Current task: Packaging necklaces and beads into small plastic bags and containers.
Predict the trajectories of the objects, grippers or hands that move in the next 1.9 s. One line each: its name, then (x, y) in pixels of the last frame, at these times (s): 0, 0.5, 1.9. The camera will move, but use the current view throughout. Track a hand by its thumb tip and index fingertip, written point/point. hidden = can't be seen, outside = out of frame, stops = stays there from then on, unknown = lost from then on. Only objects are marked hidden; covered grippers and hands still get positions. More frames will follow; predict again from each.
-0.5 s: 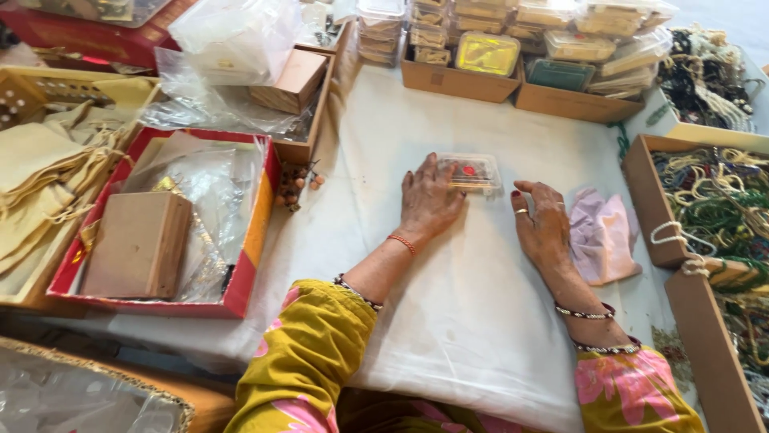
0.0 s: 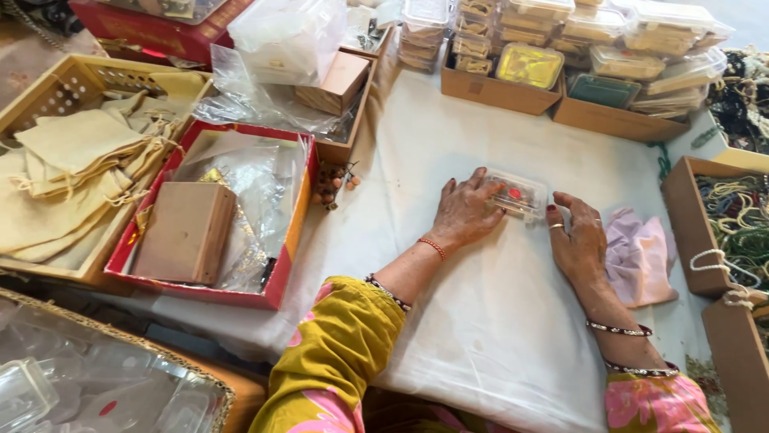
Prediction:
small clear plastic box with red sticker: (514, 195) (517, 204) (478, 171)
left hand: (501, 212)/(501, 182) (499, 221)/(503, 191) (472, 179)/(459, 147)
right hand: (551, 210)/(557, 196) (546, 217)/(555, 203) (498, 171)/(496, 152)

